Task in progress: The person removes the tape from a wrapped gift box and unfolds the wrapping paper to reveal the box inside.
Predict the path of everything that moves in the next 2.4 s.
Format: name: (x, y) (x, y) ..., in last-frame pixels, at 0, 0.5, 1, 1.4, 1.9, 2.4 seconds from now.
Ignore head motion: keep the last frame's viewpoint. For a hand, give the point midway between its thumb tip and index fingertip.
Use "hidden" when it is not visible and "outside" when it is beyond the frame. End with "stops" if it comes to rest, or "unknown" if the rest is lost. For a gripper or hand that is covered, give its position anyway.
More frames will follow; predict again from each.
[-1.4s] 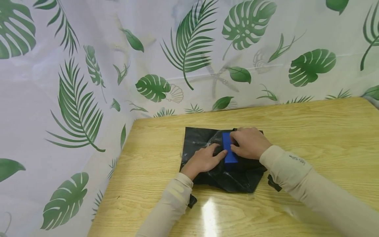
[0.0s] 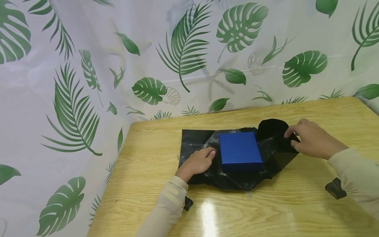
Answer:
left hand: (219, 148) (219, 158) (211, 159) (211, 158) unknown
right hand: (285, 138) (290, 151) (292, 158) (285, 156) stops

